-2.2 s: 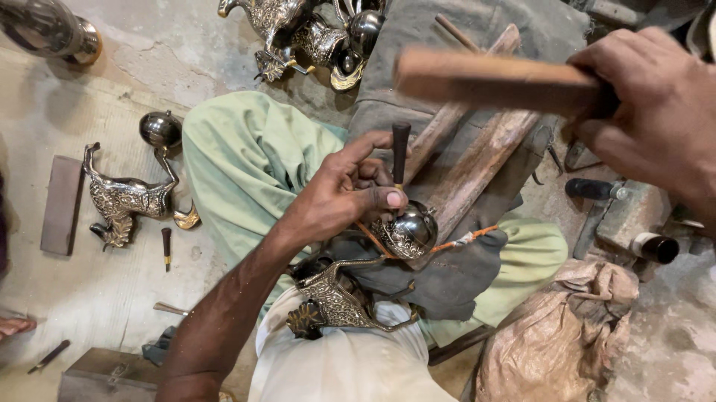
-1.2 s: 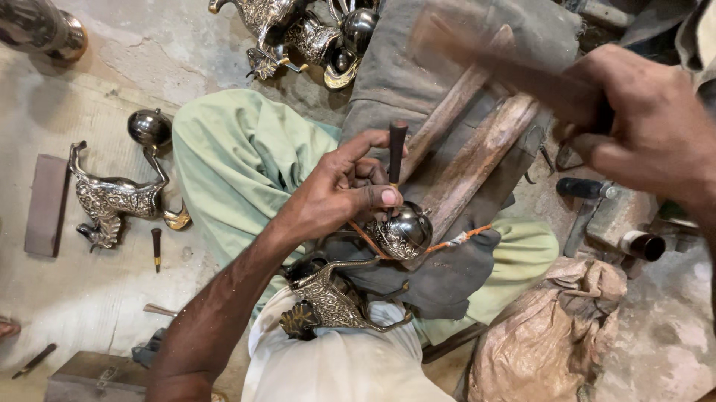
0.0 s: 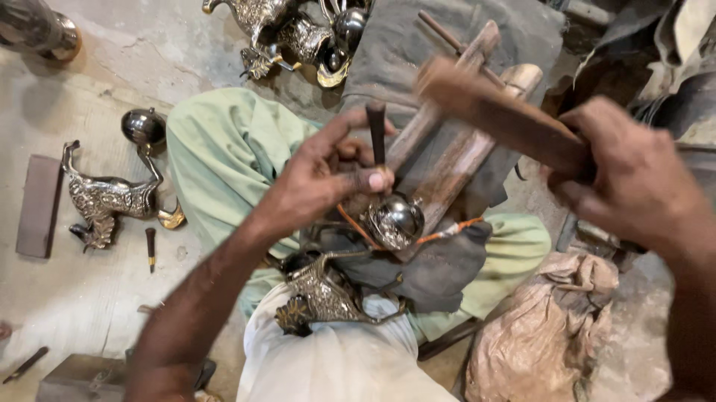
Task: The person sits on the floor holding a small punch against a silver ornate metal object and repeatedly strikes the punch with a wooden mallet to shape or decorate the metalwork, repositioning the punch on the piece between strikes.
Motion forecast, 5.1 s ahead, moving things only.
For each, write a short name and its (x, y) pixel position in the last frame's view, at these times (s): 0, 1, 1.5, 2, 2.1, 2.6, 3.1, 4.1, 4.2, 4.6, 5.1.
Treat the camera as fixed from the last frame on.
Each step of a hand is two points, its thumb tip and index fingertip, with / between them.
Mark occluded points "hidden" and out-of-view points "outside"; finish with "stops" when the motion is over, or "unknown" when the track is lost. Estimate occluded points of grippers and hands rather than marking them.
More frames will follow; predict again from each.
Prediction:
wooden mallet stick: (515, 123) (502, 215) (505, 221) (562, 216) (536, 223) (532, 231) (609, 240) (523, 234) (634, 247) (532, 234) (552, 237)
dark-handled punch: (378, 136) hidden hidden (471, 222) (470, 222) (463, 228) (464, 230) (458, 223) (464, 224) (461, 226) (466, 232)
left hand: (387, 187)/(396, 132) (410, 241)/(473, 209) (419, 241)/(472, 211) (416, 246)/(471, 213) (416, 246)/(471, 213) (416, 250)/(475, 218) (418, 244)/(473, 220) (424, 249)/(477, 213) (429, 250)/(476, 214) (422, 240)/(476, 217) (417, 241)/(483, 219)
right hand: (555, 177)/(566, 133) (501, 250)/(531, 231) (508, 244)/(536, 233) (511, 245)/(539, 231) (515, 245)/(542, 236) (518, 244)/(534, 241) (507, 253)/(527, 257) (518, 258)/(549, 248) (528, 260)/(565, 240) (532, 256)/(571, 233) (535, 258)/(569, 253)

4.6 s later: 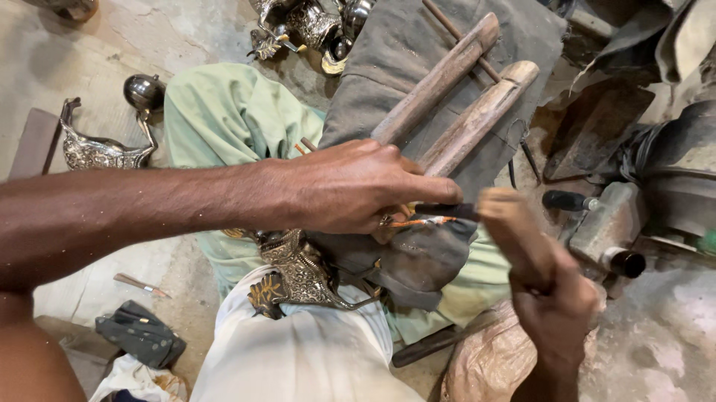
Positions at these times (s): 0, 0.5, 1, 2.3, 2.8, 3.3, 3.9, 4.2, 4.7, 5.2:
wooden mallet stick: (518, 237) (538, 241) (551, 251) (670, 279) (678, 290) (621, 284) (587, 233) (628, 188) (628, 180) (573, 201)
dark-handled punch: (442, 210) (446, 215) (448, 217) (448, 211) (446, 213) (445, 215) (432, 185) (435, 179) (438, 184) (435, 187)
left hand: (402, 222)/(457, 201) (396, 222)/(464, 203) (397, 224)/(459, 208) (402, 205)/(459, 196) (402, 213)/(459, 201) (406, 220)/(465, 209) (402, 210)/(454, 184) (401, 212)/(450, 172) (404, 209)/(459, 175) (397, 211)/(459, 178)
right hand: (516, 259)/(556, 238) (519, 262)/(553, 258) (516, 266)/(555, 260) (547, 257)/(597, 243) (549, 267)/(574, 275) (555, 269)/(592, 272) (570, 262)/(616, 241) (581, 210)/(622, 189) (601, 210)/(633, 189) (598, 207)/(630, 193)

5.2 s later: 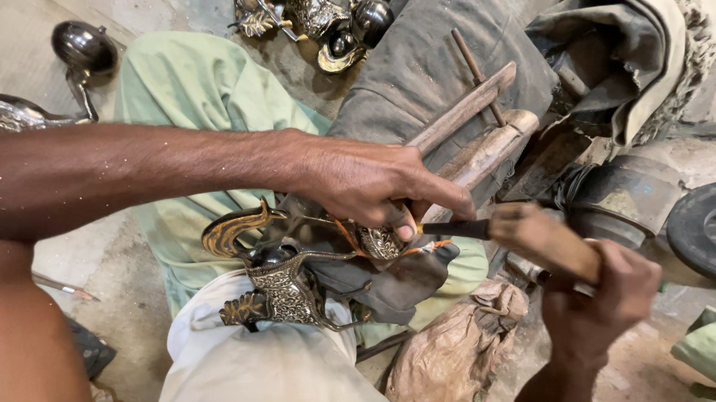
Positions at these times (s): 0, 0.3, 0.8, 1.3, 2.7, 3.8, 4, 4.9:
wooden mallet stick: (548, 243) (641, 269) (545, 246) (641, 170) (531, 190) (539, 152) (507, 175) (440, 251)
dark-handled punch: (452, 229) (451, 229) (444, 220) (433, 183) (431, 188) (427, 169) (412, 172) (445, 248)
left hand: (411, 247)/(475, 224) (409, 248)/(476, 224) (411, 235)/(468, 221) (406, 218)/(442, 164) (403, 221)/(445, 176) (398, 205)/(439, 164) (392, 205)/(423, 168) (392, 258)/(457, 240)
right hand: (566, 251)/(597, 247) (571, 256)/(606, 249) (573, 255)/(597, 239) (570, 215)/(590, 188) (579, 223)/(597, 189) (569, 194)/(587, 161) (557, 215)/(577, 185) (411, 284)/(440, 270)

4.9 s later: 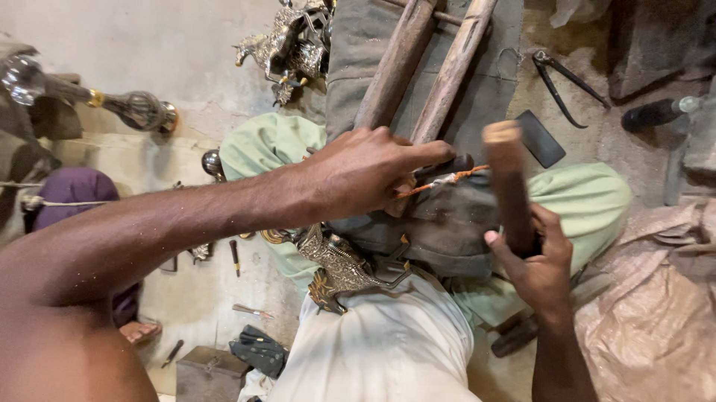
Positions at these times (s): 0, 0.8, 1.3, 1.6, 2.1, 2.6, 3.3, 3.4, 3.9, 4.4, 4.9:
wooden mallet stick: (510, 188) (516, 186) (553, 187) (520, 192) (574, 191) (574, 193) (565, 202) (624, 196) (574, 203) (690, 199) (569, 194)
dark-handled punch: (443, 169) (444, 166) (441, 167) (433, 171) (431, 172) (427, 173) (421, 173) (420, 172) (415, 173) (412, 171) (403, 165)
left hand: (395, 200)/(449, 156) (409, 189)/(445, 159) (405, 183)/(448, 155) (405, 188)/(447, 156) (400, 190)/(445, 160) (391, 189)/(442, 162) (387, 191)/(439, 162) (386, 192)/(436, 163) (385, 193)/(429, 163) (383, 189)/(429, 161) (378, 185)/(424, 157)
right hand: (491, 236)/(523, 208) (509, 224)/(542, 200) (510, 226)/(544, 207) (513, 225)/(545, 207) (518, 226)/(545, 214) (525, 222)/(562, 197) (543, 224)/(573, 207) (539, 225)/(575, 204) (555, 224)/(586, 215) (563, 220)/(599, 212) (575, 215)/(601, 211)

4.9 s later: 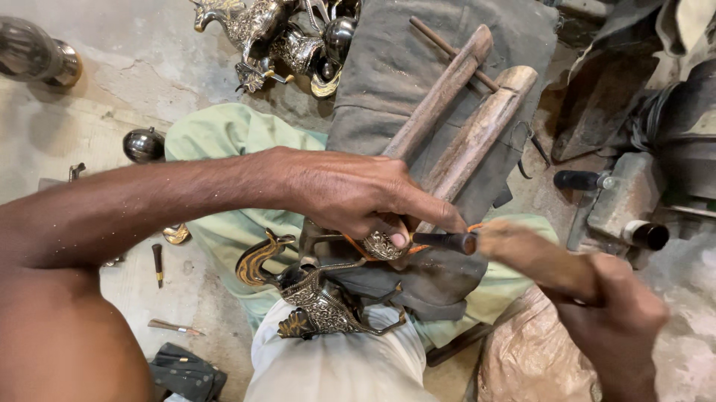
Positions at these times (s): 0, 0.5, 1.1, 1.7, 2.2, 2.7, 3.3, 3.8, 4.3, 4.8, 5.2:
wooden mallet stick: (543, 260) (642, 249) (568, 246) (540, 224) (614, 195) (537, 211) (564, 183) (381, 307) (340, 315) (338, 306) (478, 321)
dark-handled punch: (441, 240) (433, 234) (428, 227) (417, 223) (410, 213) (404, 206) (365, 134) (219, 197) (176, 211) (422, 201) (405, 317)
ornate silver horse figurine on a ball: (322, 294) (322, 294) (322, 294) (322, 294) (322, 294) (322, 294) (322, 294) (318, 291) (309, 355) (308, 352) (398, 348)
left hand: (408, 252)/(467, 239) (403, 250)/(460, 231) (396, 241)/(456, 223) (385, 231)/(442, 212) (384, 228)/(428, 210) (382, 227)/(429, 201) (361, 151)/(375, 123) (221, 213)/(240, 220) (182, 238)/(215, 246) (376, 249)/(366, 246) (391, 356)/(388, 316)
right hand: (545, 280)/(568, 282) (558, 279)/(598, 255) (562, 281)/(598, 258) (569, 275)/(600, 240) (560, 263)/(594, 222) (580, 256)/(613, 230) (567, 249)/(610, 215) (390, 363)/(395, 326) (350, 373)/(333, 322) (333, 385)/(286, 348) (392, 353)/(389, 339)

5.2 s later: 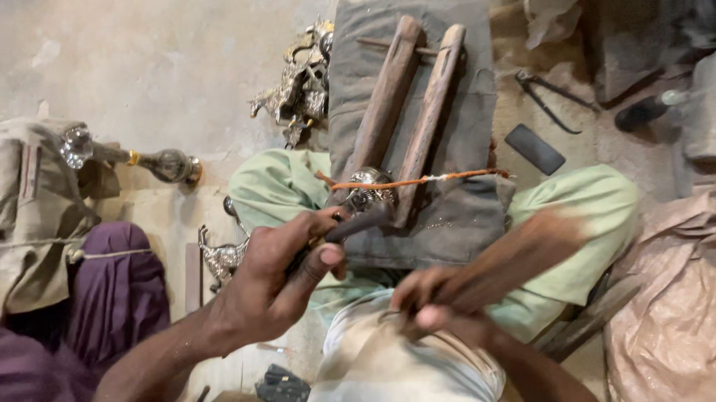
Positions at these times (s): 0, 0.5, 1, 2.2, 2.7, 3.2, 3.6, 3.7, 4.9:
wooden mallet stick: (503, 268) (370, 121) (444, 113) (391, 133) (410, 136) (465, 231) (549, 146) (529, 130) hidden
dark-handled punch: (352, 227) (358, 282) (343, 357) (450, 391) outside outside outside outside (443, 393)
ornate silver horse figurine on a ball: (336, 240) (323, 293) (316, 324) (373, 349) (371, 322) (369, 324) (369, 324) (366, 324) (362, 332)
wooden two-bar clamp frame: (405, 117) (394, 110) (382, 130) (383, 170) stops
orange cord: (408, 182) (408, 182) (408, 182) (378, 199) (367, 193) (383, 270) (422, 247) (422, 243) (420, 228)
left hand: (337, 252)/(346, 233) (349, 310)/(350, 303) (331, 372)/(338, 350) (433, 391)/(432, 378) (424, 393)/(427, 389) (425, 392)/(423, 393) (424, 391)/(423, 392) (417, 386)/(421, 388) (416, 384)/(423, 383)
right hand: (414, 311)/(413, 301) (399, 159)/(402, 134) (406, 114)/(414, 107) (399, 183)/(388, 159) (408, 186)/(413, 159) (410, 286)/(418, 276) (503, 177)/(514, 183) (491, 155)/(498, 164) (476, 108)/(479, 126)

